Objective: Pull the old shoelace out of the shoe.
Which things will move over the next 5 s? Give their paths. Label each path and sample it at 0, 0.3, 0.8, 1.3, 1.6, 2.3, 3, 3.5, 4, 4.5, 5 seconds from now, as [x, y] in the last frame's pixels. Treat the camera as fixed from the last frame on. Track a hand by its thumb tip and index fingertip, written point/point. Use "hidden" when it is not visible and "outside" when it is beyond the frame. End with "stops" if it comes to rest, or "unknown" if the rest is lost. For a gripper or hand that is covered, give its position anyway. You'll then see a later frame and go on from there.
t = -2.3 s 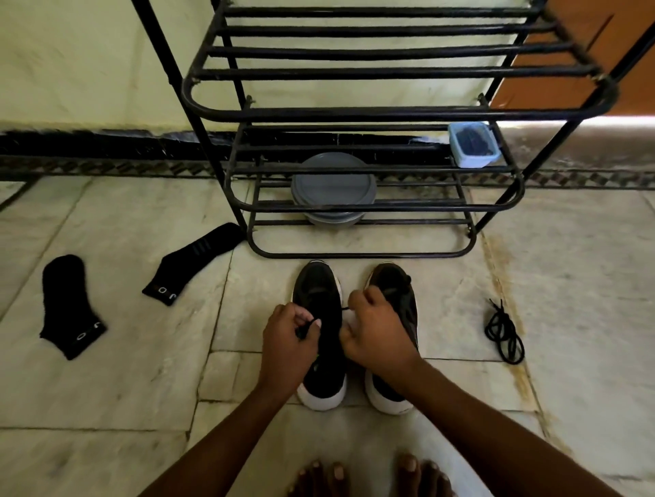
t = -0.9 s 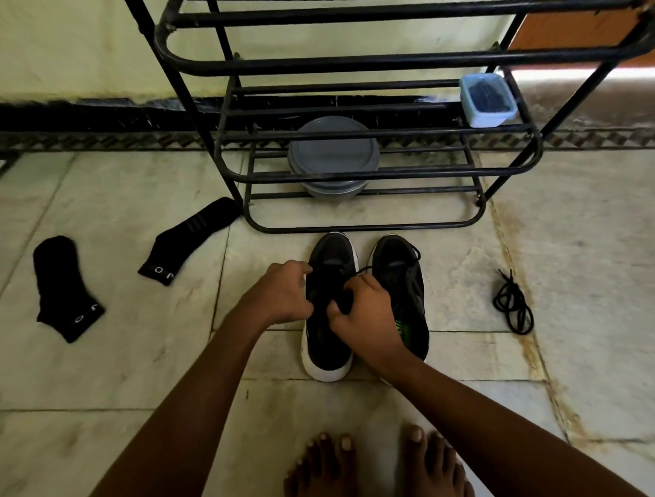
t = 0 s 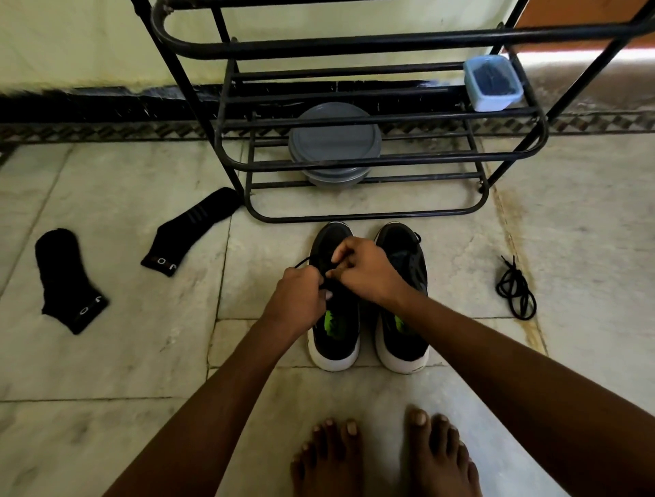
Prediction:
black shoelace: [323, 273] [330, 272] [342, 275] [360, 259] [341, 267] [340, 270] [306, 272] [331, 272] [333, 269] [336, 262] [333, 259]
left hand: [327, 291]/[320, 295] [328, 287]/[320, 294] [327, 287]/[320, 293] [334, 281]/[330, 281] [331, 273]/[332, 275] [322, 265]/[318, 254] [288, 259]/[282, 271] [328, 304]/[323, 268] [331, 305]/[322, 247] [336, 302]/[327, 259] [336, 304]/[330, 271]
right hand: [332, 274]/[336, 264] [345, 270]/[343, 252] [343, 272]/[359, 267] [397, 263]/[404, 227] [343, 296]/[352, 276] [355, 304]/[356, 272] [350, 313]/[353, 270] [345, 276]/[347, 272] [345, 276]/[346, 264] [349, 271]/[343, 253] [348, 274]/[342, 250]

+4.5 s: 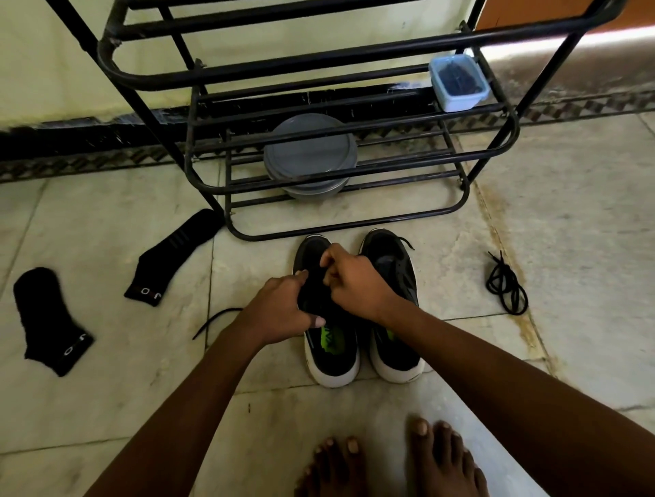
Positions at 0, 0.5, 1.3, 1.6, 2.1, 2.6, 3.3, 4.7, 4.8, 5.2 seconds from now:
black shoelace: [321, 277] [318, 273] [332, 269] [350, 265] [352, 265] [357, 257] [329, 274] [300, 282] [297, 285] [284, 284]
left hand: [324, 318]/[313, 274] [326, 320]/[317, 285] [327, 323]/[313, 286] [329, 321]/[310, 275] [329, 324]/[311, 278] [330, 323]/[312, 272] [327, 289]/[328, 281] [294, 302]/[291, 290] [299, 297]/[293, 289] [243, 302]/[233, 285]
right hand: [336, 284]/[328, 267] [336, 287]/[326, 264] [330, 269]/[332, 276] [380, 256]/[367, 249] [342, 269]/[352, 268] [401, 256]/[405, 241] [335, 320]/[341, 278] [337, 322]/[342, 274] [336, 323]/[342, 274] [336, 315]/[346, 275]

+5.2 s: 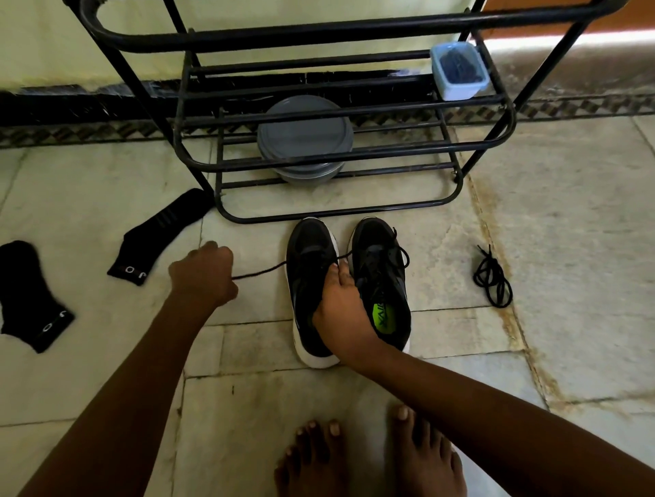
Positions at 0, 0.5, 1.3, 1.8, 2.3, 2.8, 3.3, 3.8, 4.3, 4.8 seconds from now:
black shoelace: [272, 268] [317, 260] [314, 256] [335, 239] [348, 222] [355, 228] [327, 250] [323, 248] [328, 247] [291, 248]
left hand: [230, 284]/[220, 267] [310, 315]/[297, 249] [316, 313]/[310, 250] [319, 310]/[308, 252] [320, 311]/[308, 254] [311, 300]/[307, 258] [313, 264]/[312, 260] [306, 260]/[306, 272] [324, 234]/[310, 262] [286, 261]/[288, 232]
right hand: [323, 301]/[335, 261] [332, 269]/[323, 266] [323, 259]/[322, 247] [331, 226]/[343, 244] [356, 231]/[363, 244] [378, 240]/[394, 223] [321, 297]/[330, 259] [326, 295]/[333, 256] [329, 296]/[338, 254] [329, 297]/[339, 254]

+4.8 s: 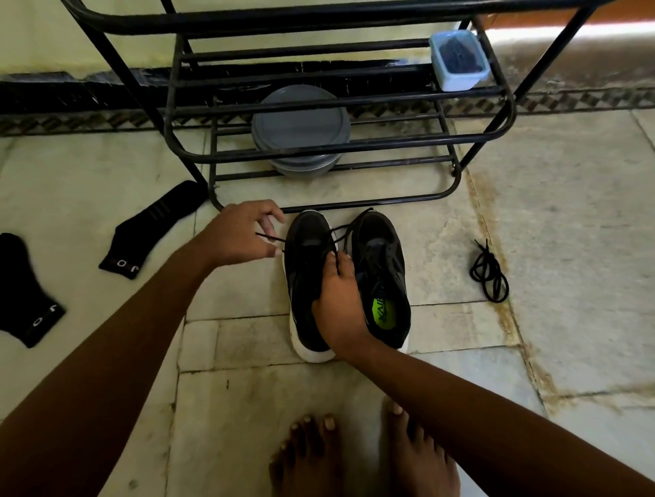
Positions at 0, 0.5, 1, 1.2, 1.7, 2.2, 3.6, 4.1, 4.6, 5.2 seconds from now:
black shoelace: [287, 242] [264, 242] [279, 240] [297, 248] [307, 249] [309, 247] [329, 250] [348, 226] [348, 229] [359, 221]
left hand: [281, 255]/[283, 226] [222, 241]/[218, 241] [280, 245]/[279, 228] [291, 255]/[292, 246] [297, 259]/[299, 243] [304, 268]/[302, 246] [310, 272]/[312, 253] [311, 271]/[313, 254] [307, 268]/[311, 254] [308, 257]/[307, 248]
right hand: [325, 291]/[335, 248] [323, 292]/[333, 249] [320, 269]/[319, 258] [335, 259]/[336, 265] [323, 252]/[314, 250] [323, 252]/[315, 251] [338, 254]/[339, 250] [352, 209]/[356, 230] [358, 217]/[367, 228] [367, 223]/[374, 215]

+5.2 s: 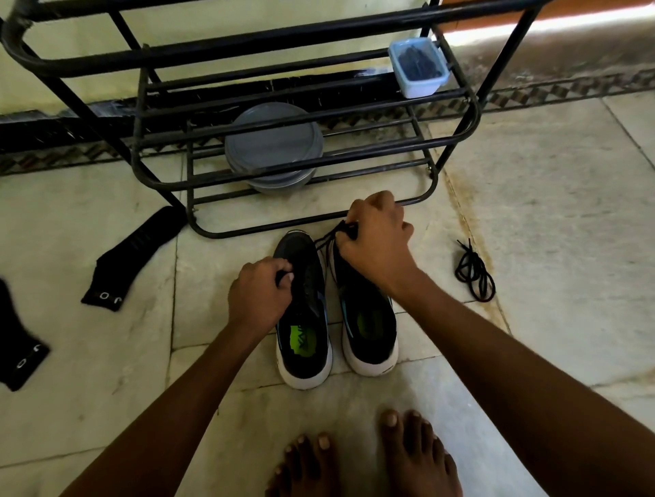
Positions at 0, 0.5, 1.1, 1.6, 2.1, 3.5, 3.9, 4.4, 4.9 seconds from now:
black shoelace: [336, 234] [292, 247] [256, 263] [272, 270] [252, 247] [266, 265] [261, 275] [314, 248] [429, 256]
left hand: [289, 274]/[289, 264] [271, 256]/[272, 254] [246, 225]/[250, 225] [281, 260]/[271, 279] [255, 222]/[254, 233] [274, 272]/[269, 277] [264, 263]/[262, 263] [328, 227]/[318, 234] [436, 233]/[441, 231]
right hand: [343, 235]/[350, 226] [300, 322]/[297, 293] [305, 328]/[302, 286] [302, 325]/[300, 286] [303, 326]/[300, 294] [299, 326]/[296, 300] [296, 320]/[297, 286] [336, 279]/[341, 243] [438, 283]/[435, 262]

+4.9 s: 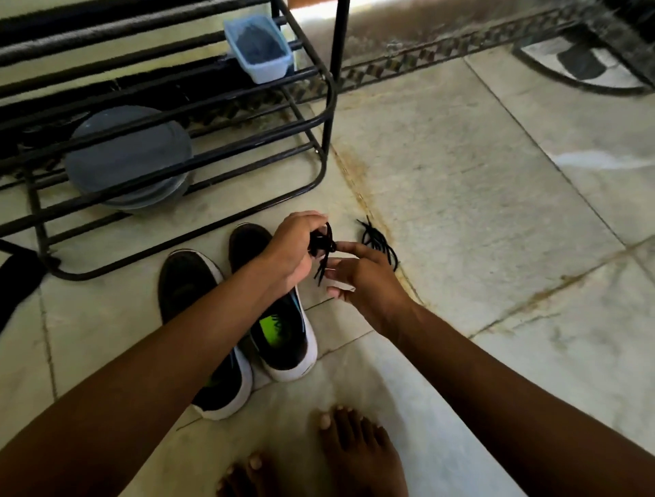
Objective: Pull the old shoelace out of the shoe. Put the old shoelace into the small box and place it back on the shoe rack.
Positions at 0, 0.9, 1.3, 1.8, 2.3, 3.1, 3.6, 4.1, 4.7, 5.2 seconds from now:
black shoelace: [321, 246] [360, 242] [362, 244] [375, 245] [372, 238] [373, 248] stops
small blue plastic box: [258, 47] [258, 47] [258, 47] [258, 47] [258, 47] [258, 47] [262, 53] [258, 60] [112, 233] [97, 307]
left hand: [324, 221]/[326, 219] [358, 251]/[350, 244] [344, 249]/[330, 242] [370, 259]/[362, 256] [341, 249]/[349, 252] [289, 172]/[295, 175] [247, 55]/[240, 32] [219, 69]/[218, 48] [57, 262]/[55, 237] outside/[66, 292]
right hand: [335, 271]/[330, 250] [383, 253]/[383, 242] [385, 247]/[393, 234] [381, 261]/[389, 234] [374, 257]/[384, 237] [345, 178]/[363, 156] [281, 30]/[302, 54] [275, 44]/[278, 56] [114, 246]/[129, 242] [45, 344]/[58, 278]

